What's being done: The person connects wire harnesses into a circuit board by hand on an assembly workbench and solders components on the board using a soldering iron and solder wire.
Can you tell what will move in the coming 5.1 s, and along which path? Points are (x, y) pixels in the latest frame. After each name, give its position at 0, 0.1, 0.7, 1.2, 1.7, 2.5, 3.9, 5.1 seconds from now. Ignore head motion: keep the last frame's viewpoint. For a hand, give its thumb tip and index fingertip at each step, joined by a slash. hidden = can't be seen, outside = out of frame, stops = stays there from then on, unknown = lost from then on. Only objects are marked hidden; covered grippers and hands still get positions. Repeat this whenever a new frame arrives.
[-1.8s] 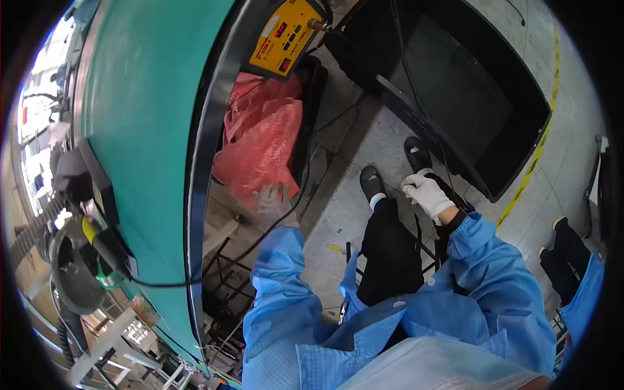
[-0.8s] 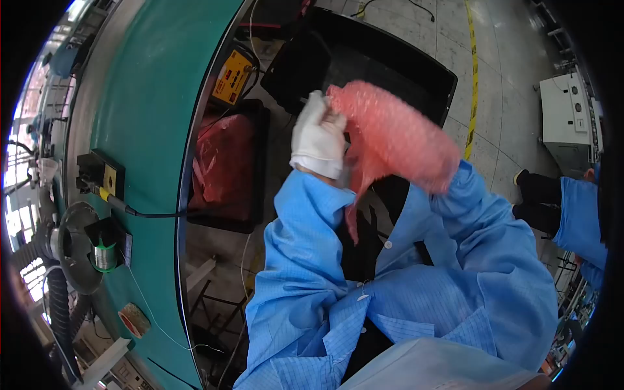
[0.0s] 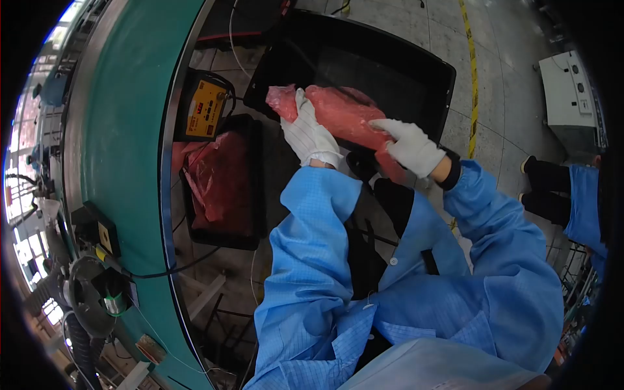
pink bubble wrap sheet: (341, 117) (354, 111) (335, 82) (354, 77) (353, 97) (349, 96) (354, 94) (354, 94)
left hand: (304, 96)/(297, 89) (306, 87)/(303, 88) (302, 54)/(293, 62) (324, 89)/(318, 88) (310, 106)/(298, 102) (323, 100)/(312, 80) (183, 338)/(164, 337) (189, 336)/(174, 328)
right hand: (391, 141)/(373, 121) (404, 118)/(393, 106) (373, 85)/(375, 64) (396, 82)/(398, 80) (402, 117)/(392, 94) (379, 93)/(376, 71) (343, 213)/(337, 201) (357, 259)/(358, 256)

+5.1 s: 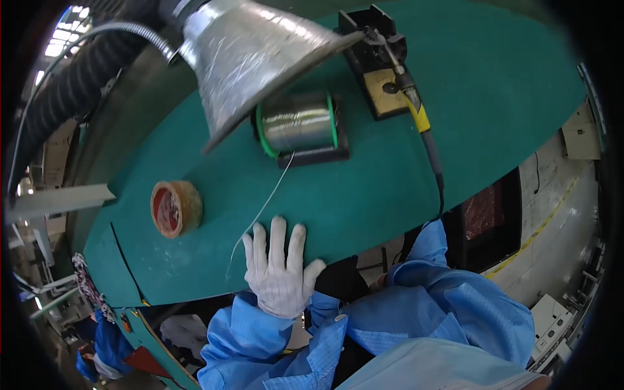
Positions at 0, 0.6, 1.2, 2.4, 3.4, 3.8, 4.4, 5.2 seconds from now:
soldering iron with yellow collar: (420, 119) (420, 119) (420, 119) (418, 98) (449, 118) (452, 91) (487, 48) (514, 39)
black soldering iron stand: (377, 66) (377, 66) (377, 66) (377, 66) (377, 66) (373, 31) (442, 41) (480, 30)
green solder wire spool on holder: (297, 125) (297, 125) (297, 125) (297, 125) (297, 125) (297, 125) (297, 125) (336, 110)
left hand: (326, 258)/(295, 229) (320, 255)/(294, 226) (436, 178)/(474, 157) (447, 90)/(438, 70) (429, 109)/(443, 83) (425, 115)/(449, 78) (465, 255)/(473, 224) (346, 122)/(289, 111)
right hand: (387, 287)/(384, 285) (384, 256)/(383, 248) (405, 239)/(398, 225) (542, 112)/(537, 107) (418, 215)/(459, 166) (387, 74)/(407, 62) (468, 79)/(471, 42) (481, 111)/(494, 72)

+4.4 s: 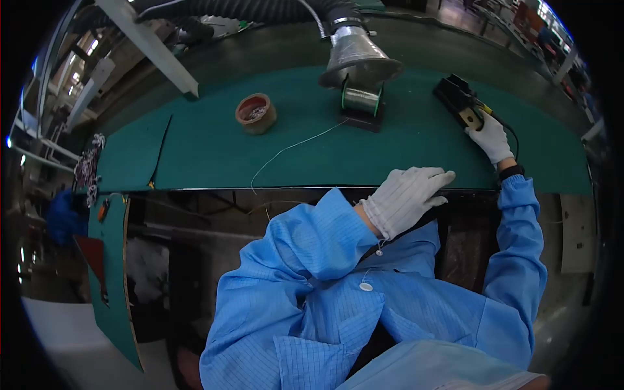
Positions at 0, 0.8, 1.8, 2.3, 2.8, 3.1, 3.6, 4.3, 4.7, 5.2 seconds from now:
soldering iron with yellow collar: (486, 108) (513, 113) stops
black soldering iron stand: (460, 101) (493, 106) stops
green solder wire spool on holder: (362, 100) (387, 101) (464, 98) (458, 99) (425, 166) (394, 177) (213, 116) (195, 120) stops
brown tape roll: (255, 113) (255, 113) (255, 113) (255, 113) (380, 120) (406, 103) stops
left hand: (442, 201)/(447, 174) (388, 115)/(360, 100) (442, 143)/(430, 117) (344, 111)/(329, 84) (378, 144)/(371, 129) (386, 114)/(394, 101) (187, 161)/(178, 152) (209, 148)/(197, 143) (213, 138)/(207, 142) (212, 144)/(205, 142)
right hand: (471, 129)/(481, 108) (475, 151)/(490, 128) (473, 155)/(488, 130) (452, 105)/(466, 83) (424, 191)/(426, 142) (396, 206)/(390, 148) (204, 131)/(212, 98) (278, 235)/(273, 222) (343, 259)/(359, 260) (339, 261)/(350, 255)

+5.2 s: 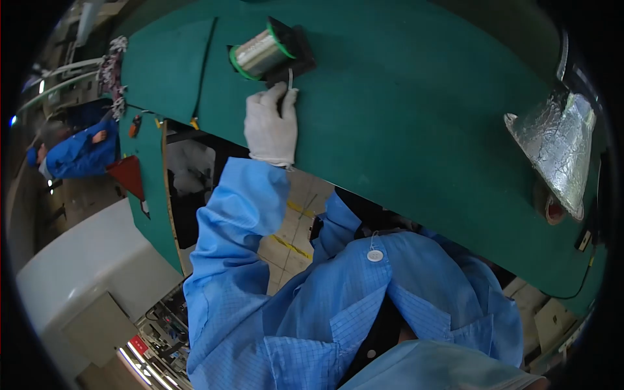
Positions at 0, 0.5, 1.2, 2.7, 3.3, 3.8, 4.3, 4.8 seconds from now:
left hand: (293, 93)/(281, 86) (290, 95)/(283, 90) outside outside (423, 305)/(394, 349) (443, 251)/(490, 242) (440, 247)/(486, 243) (472, 240)/(501, 226)
right hand: (396, 222)/(407, 216) (398, 193)/(408, 180) outside (491, 309)/(502, 300) outside/(497, 384) outside outside (594, 186)/(582, 172)

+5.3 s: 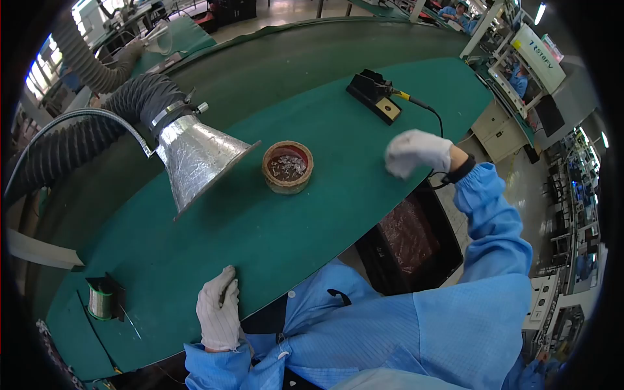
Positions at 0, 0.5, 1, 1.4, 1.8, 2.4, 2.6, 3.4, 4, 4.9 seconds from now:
soldering iron with yellow collar: (405, 97) (405, 97) (405, 97) (405, 97) (405, 97) (405, 97) (405, 97) (390, 103) stops
black soldering iron stand: (374, 96) (374, 96) (374, 96) (374, 96) (374, 96) (374, 96) (374, 96) (363, 105) stops
brown tape roll: (288, 167) (288, 167) (288, 167) (288, 167) (288, 167) (288, 167) (288, 167) (288, 151) stops
left hand: (234, 288)/(230, 272) (234, 289)/(233, 278) (270, 285)/(251, 262) (352, 251)/(344, 222) (357, 227)/(355, 210) (357, 225)/(353, 213) (367, 239)/(352, 219) (290, 179)/(285, 160) (271, 251)/(279, 248) (182, 353)/(209, 330)
right hand: (391, 150)/(388, 155) (355, 168)/(339, 172) (347, 279)/(335, 272) (413, 201)/(411, 194) (409, 209)/(407, 207) (411, 181)/(415, 177) (421, 190)/(424, 189) (374, 133)/(390, 113) (322, 242)/(307, 221) (233, 339)/(240, 340)

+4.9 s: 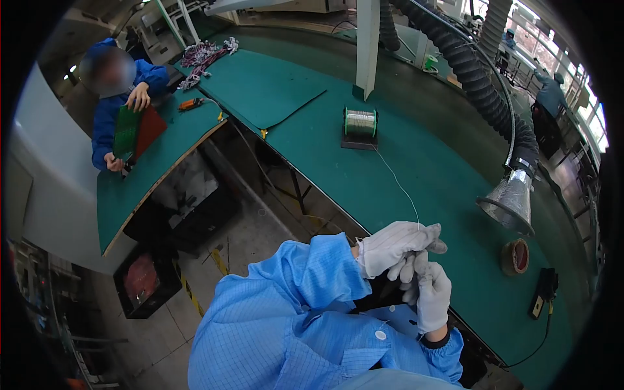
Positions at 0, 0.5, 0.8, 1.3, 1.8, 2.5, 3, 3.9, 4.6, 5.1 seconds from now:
left hand: (430, 227)/(432, 245) (380, 161)/(390, 174) (369, 142)/(370, 146) (435, 217)/(456, 185) (419, 213)/(407, 217) (445, 329)/(454, 327) (476, 292)/(477, 278) (433, 231)/(434, 229) (417, 219)/(420, 219) (404, 206)/(408, 201)
right hand: (420, 267)/(411, 272) (425, 307)/(421, 308) (440, 315)/(433, 313) (510, 278)/(513, 270) (493, 319)/(493, 315) (487, 301)/(519, 264) (446, 337)/(447, 334) (502, 366)/(507, 362) (503, 358)/(502, 358) (501, 358)/(501, 357)

